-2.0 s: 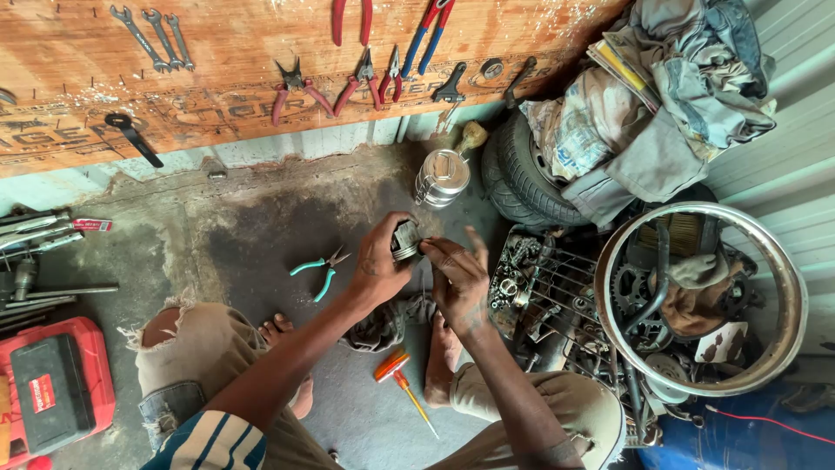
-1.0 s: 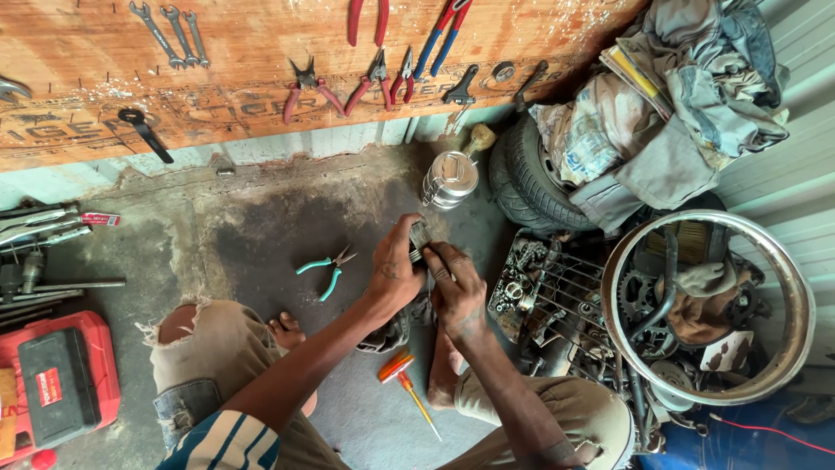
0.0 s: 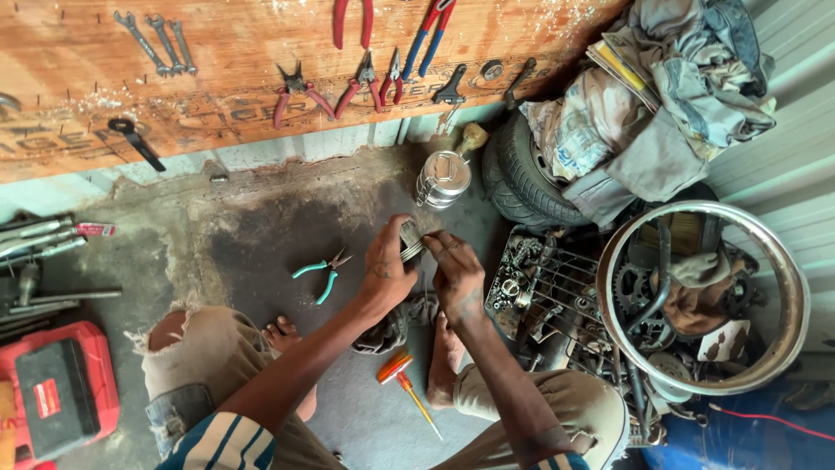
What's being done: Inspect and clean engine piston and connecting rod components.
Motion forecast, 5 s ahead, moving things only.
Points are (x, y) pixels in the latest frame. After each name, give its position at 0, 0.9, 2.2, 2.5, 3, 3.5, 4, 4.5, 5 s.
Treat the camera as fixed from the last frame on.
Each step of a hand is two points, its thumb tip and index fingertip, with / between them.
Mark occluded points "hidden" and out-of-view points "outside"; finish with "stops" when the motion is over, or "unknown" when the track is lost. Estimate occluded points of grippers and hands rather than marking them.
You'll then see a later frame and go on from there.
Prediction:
small metal engine piston: (410, 240) (406, 240) (424, 218) (407, 222) (405, 240) stops
small piece of dark sandpaper: (424, 238) (414, 251) (497, 185) (449, 215) (425, 227) (409, 219) (405, 223) stops
left hand: (415, 265)/(407, 218) (412, 262)/(404, 218) (424, 204)/(427, 189) (395, 202)/(398, 200) (405, 228)/(407, 220) (386, 221)/(395, 220) stops
right hand: (447, 268)/(425, 238) (432, 282)/(417, 260) (486, 204)/(483, 203) (447, 229)/(448, 233) (425, 241)/(422, 232) (409, 231)/(412, 229) (410, 235)/(414, 240) (411, 227)/(413, 233) (409, 240)/(415, 243)

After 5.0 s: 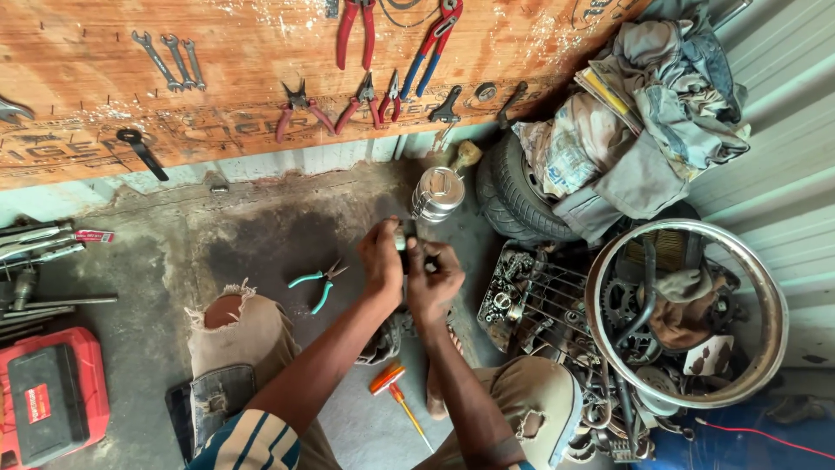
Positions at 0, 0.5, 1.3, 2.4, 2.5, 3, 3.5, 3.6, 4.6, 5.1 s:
small metal engine piston: (401, 243) (406, 243) (410, 249) (408, 250) (408, 250) (397, 250) (402, 250) (401, 248) (421, 243) (416, 243)
small piece of dark sandpaper: (410, 231) (418, 232) (422, 230) (420, 229) (419, 231) (409, 234) (412, 224) (410, 231) (490, 241) (456, 245)
left hand: (390, 225)/(402, 225) (398, 228)/(407, 226) (405, 236)/(416, 239) (402, 236)/(412, 237) (400, 237)/(410, 237) (389, 234)/(398, 232) (395, 238)/(404, 239) (393, 235)/(402, 236) (422, 220)/(436, 239) (436, 253)/(426, 225)
right hand: (411, 243)/(416, 247) (419, 244)/(421, 250) (424, 242)/(430, 257) (423, 240)/(424, 251) (420, 240)/(421, 249) (411, 243)/(415, 255) (413, 236)/(415, 246) (413, 242)/(416, 250) (478, 252)/(487, 233) (451, 251)/(459, 235)

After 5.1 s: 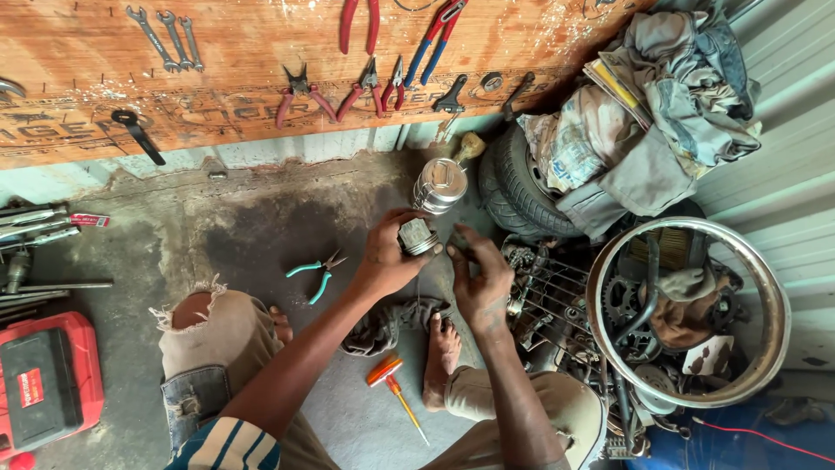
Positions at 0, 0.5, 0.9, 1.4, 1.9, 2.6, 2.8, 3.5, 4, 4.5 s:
small metal engine piston: (417, 238) (415, 235) (409, 235) (399, 234) stops
small piece of dark sandpaper: (458, 240) (433, 231) (428, 235) (417, 240) (417, 233) (421, 230) (417, 235) (424, 230) (423, 239) (412, 242)
left hand: (437, 248)/(427, 219) (425, 253)/(424, 217) (419, 256)/(425, 225) (406, 252)/(413, 221) stops
right hand: (453, 246)/(461, 230) (444, 252)/(436, 239) (439, 253)/(430, 238) (433, 261)/(419, 242) (432, 267)/(418, 236) (433, 266)/(421, 234) (427, 274)/(412, 241) (433, 270)/(421, 237) (438, 262)/(422, 243) (433, 269)/(415, 242)

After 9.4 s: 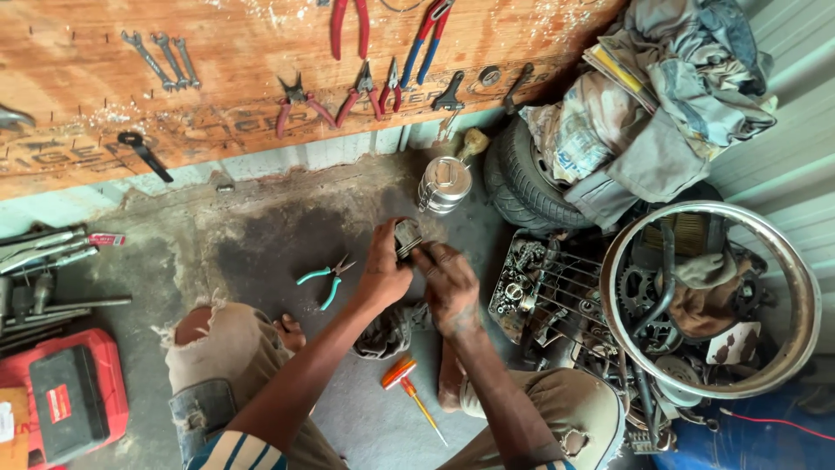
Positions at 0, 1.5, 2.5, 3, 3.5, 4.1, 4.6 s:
small piece of dark sandpaper: (417, 247) (416, 246) (422, 243) (424, 240) (424, 238) (449, 239) (442, 240)
left hand: (406, 259)/(406, 221) (406, 262)/(406, 222) (410, 261)/(407, 221) (413, 260)/(407, 222) (414, 261)/(405, 220) (438, 266)/(431, 227) (427, 264)/(417, 231)
right hand: (434, 272)/(416, 251) (431, 277)/(412, 252) (438, 277)/(413, 252) (445, 271)/(418, 247) (442, 270)/(424, 241) (445, 250)/(447, 233) (438, 251)/(441, 235)

